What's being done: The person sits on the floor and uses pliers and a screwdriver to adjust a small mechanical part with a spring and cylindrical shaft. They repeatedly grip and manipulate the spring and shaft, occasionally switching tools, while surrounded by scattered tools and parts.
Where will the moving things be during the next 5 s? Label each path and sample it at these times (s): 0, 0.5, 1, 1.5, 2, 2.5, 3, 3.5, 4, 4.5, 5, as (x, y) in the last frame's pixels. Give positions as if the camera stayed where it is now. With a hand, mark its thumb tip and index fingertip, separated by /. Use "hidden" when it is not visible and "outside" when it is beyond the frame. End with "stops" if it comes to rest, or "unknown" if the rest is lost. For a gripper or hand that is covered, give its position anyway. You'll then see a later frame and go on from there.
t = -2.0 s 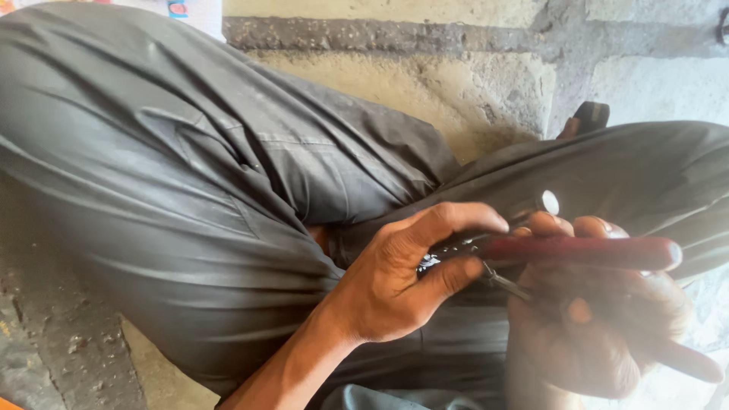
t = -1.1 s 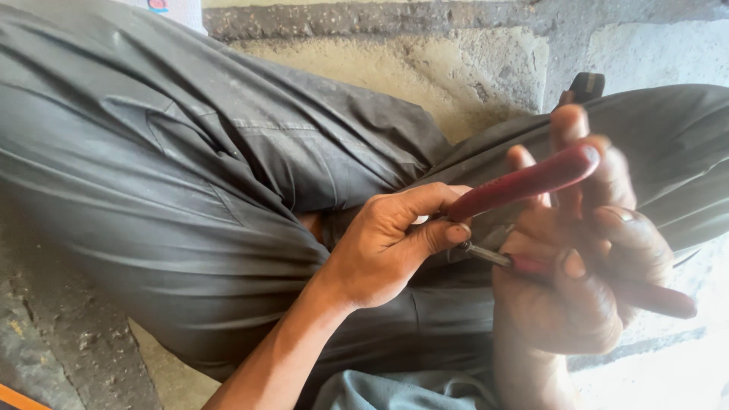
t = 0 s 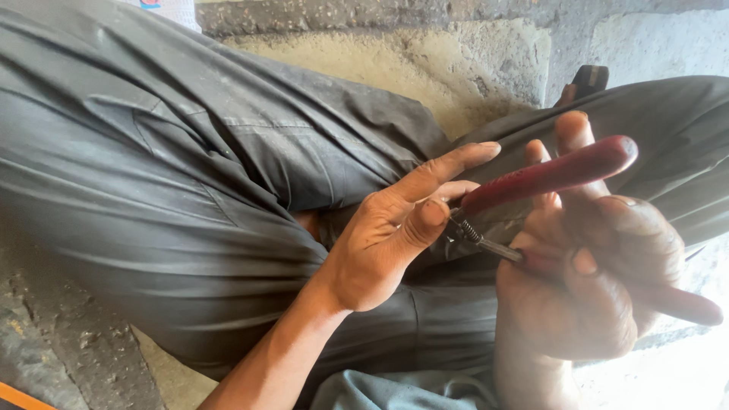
red-handled spring pliers: (524, 225) (524, 230) (523, 226) (523, 225) (527, 232) (524, 240) (523, 235) (519, 230) (514, 228) (554, 231) (540, 264)
steel shaft with gear: (490, 216) (496, 201) (489, 205) (483, 209) (496, 189) (491, 189) (488, 199) (465, 214) (453, 193) (472, 185) (412, 272)
left hand: (433, 211)/(485, 159) (424, 213)/(485, 155) (442, 221)/(486, 160) (470, 220)/(493, 191) (472, 222)/(490, 192) (472, 225)/(484, 197) (464, 220)/(478, 202) (451, 212)/(472, 198) (436, 210)/(463, 221) (460, 219)/(467, 219) (416, 272)/(420, 244)
right hand: (583, 254)/(598, 223) (578, 257)/(600, 231) (578, 253)/(591, 223) (571, 256)/(602, 209) (557, 265)/(614, 224) (525, 280)/(614, 241) (524, 267)/(608, 218) (526, 256)/(575, 222) (547, 242)/(552, 205) (592, 251)/(639, 204) (561, 297)/(626, 269)

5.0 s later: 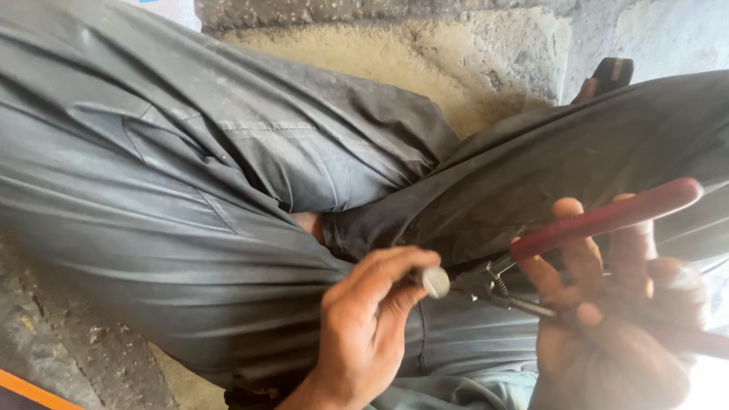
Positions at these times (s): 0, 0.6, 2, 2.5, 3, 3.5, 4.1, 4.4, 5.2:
red-handled spring pliers: (558, 273) (506, 260) (481, 228) (473, 238) (502, 258) (489, 317) (451, 318) (441, 314) (444, 319)
steel shaft with gear: (421, 280) (397, 277) (411, 283) (412, 285) (428, 301) (430, 341) (410, 334) (388, 338) (389, 362)
left hand: (425, 280)/(429, 252) (408, 278)/(406, 254) (406, 281)/(415, 256) (406, 282)/(417, 261) (427, 296)/(437, 266) (435, 362)/(427, 328) (412, 361)/(407, 328) (386, 372)/(384, 330) (392, 380)/(391, 352)
right hand: (579, 308)/(656, 284) (512, 286)/(557, 256) (491, 238)/(516, 163) (471, 269)/(492, 202) (539, 322)/(522, 273) (520, 346)/(501, 258) (467, 332)/(469, 257) (455, 326)/(460, 264) (477, 327)/(475, 260)

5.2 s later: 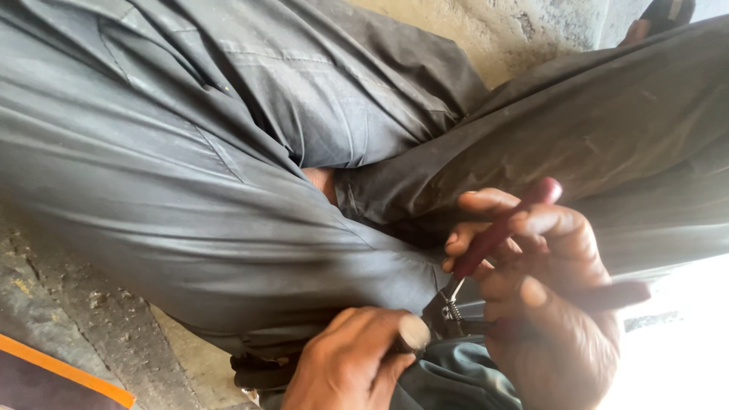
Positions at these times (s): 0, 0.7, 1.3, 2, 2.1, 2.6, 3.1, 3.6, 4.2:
red-handled spring pliers: (490, 285) (525, 282) (503, 289) (499, 287) (499, 286) (498, 286) (495, 274) (502, 300) (517, 311)
steel shaft with gear: (408, 336) (414, 341) (418, 340) (422, 335) (426, 335) (431, 334) (440, 337) (447, 342) (453, 351)
left hand: (410, 355)/(411, 325) (410, 352)/(416, 318) (409, 352)/(412, 314) (413, 349)/(415, 314) (414, 350)/(416, 313) (414, 350)/(419, 312) (413, 346)/(420, 309) (414, 348)/(419, 312) (418, 361)/(423, 320)
right hand: (533, 292)/(525, 223) (595, 319)/(596, 208) (571, 349)/(538, 226) (560, 341)/(544, 216) (563, 341)/(546, 215) (556, 338)/(538, 207) (550, 285)/(551, 193) (454, 291)/(438, 228) (625, 255)/(548, 240)

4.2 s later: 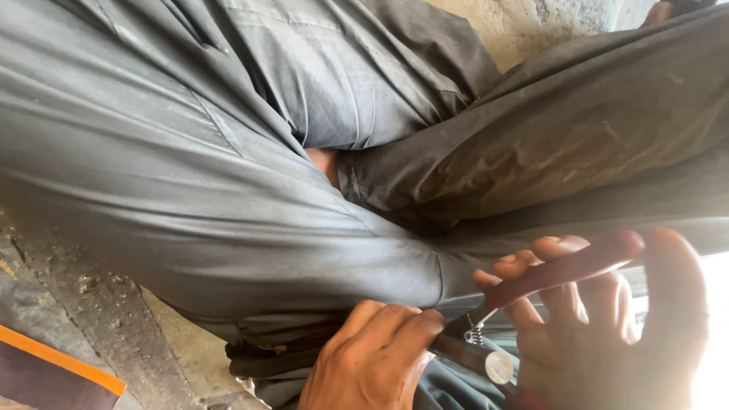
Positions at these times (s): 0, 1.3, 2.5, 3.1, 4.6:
red-handled spring pliers: (530, 313) (483, 347) (531, 289) (529, 289) (537, 285)
steel shaft with gear: (461, 351) (448, 324) (430, 322) (434, 329) (439, 332)
left hand: (424, 359)/(431, 317) (409, 338)/(415, 305) (405, 337)/(414, 300) (403, 339)/(418, 298) (397, 336)/(419, 297)
right hand: (649, 262)/(565, 242) (566, 390)/(600, 222) (623, 348)/(641, 180) (621, 324)/(622, 173) (631, 335)/(645, 254)

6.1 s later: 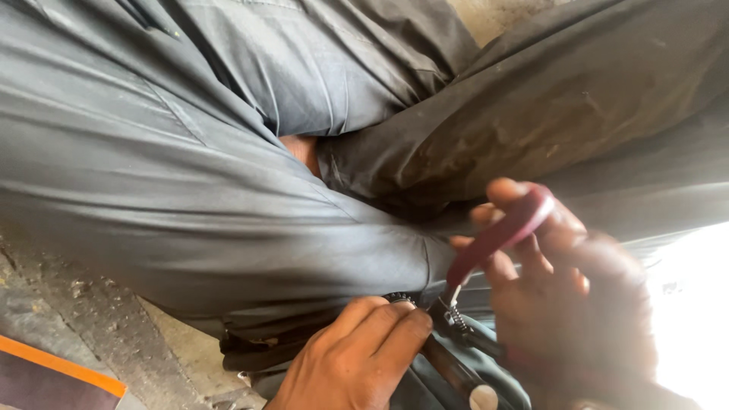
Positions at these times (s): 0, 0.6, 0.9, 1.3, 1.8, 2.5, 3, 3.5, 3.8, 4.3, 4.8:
red-handled spring pliers: (490, 290) (487, 262) (501, 276) (496, 304) (492, 296) (476, 284) (476, 257) (494, 255) (498, 253) (515, 266) outside
steel shaft with gear: (444, 361) (440, 358) (440, 355) (438, 347) (448, 356) (412, 310) (424, 277) (432, 283) (426, 280) (422, 294) outside
left hand: (408, 358)/(417, 314) (400, 352)/(409, 309) (396, 347)/(408, 304) (391, 337)/(411, 301) (404, 351)/(409, 307) (380, 321)/(380, 292) (398, 343)/(402, 315) (404, 338)/(402, 321) (395, 346)/(400, 320) (389, 338)/(400, 317) unknown
right hand: (522, 247)/(512, 194) (614, 257)/(553, 259) (602, 244)/(596, 169) (553, 328)/(594, 216) (527, 332)/(545, 238) (496, 352)/(514, 253) (497, 311)/(498, 209) (532, 287)/(525, 200) (533, 280)/(531, 210) (558, 310)/(554, 227) outside

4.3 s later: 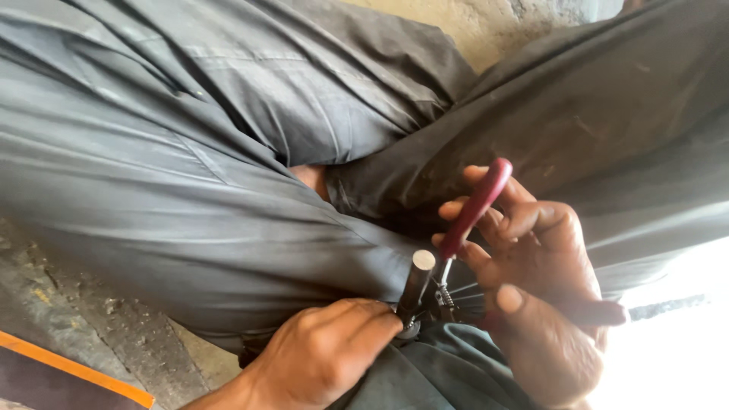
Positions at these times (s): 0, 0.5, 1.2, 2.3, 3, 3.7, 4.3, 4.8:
red-handled spring pliers: (476, 262) outside hidden outside (191, 308) (138, 182) (142, 159) (113, 68)
steel shaft with gear: (413, 295) outside stops
green-handled screwdriver: hidden hidden hidden outside outside outside outside (317, 318)
right hand: (508, 298)/(512, 227) outside/(541, 409) (416, 282)/(396, 260) outside (205, 236)/(202, 216) (133, 215)/(115, 194) (113, 196)/(90, 178) (113, 112)/(82, 95)

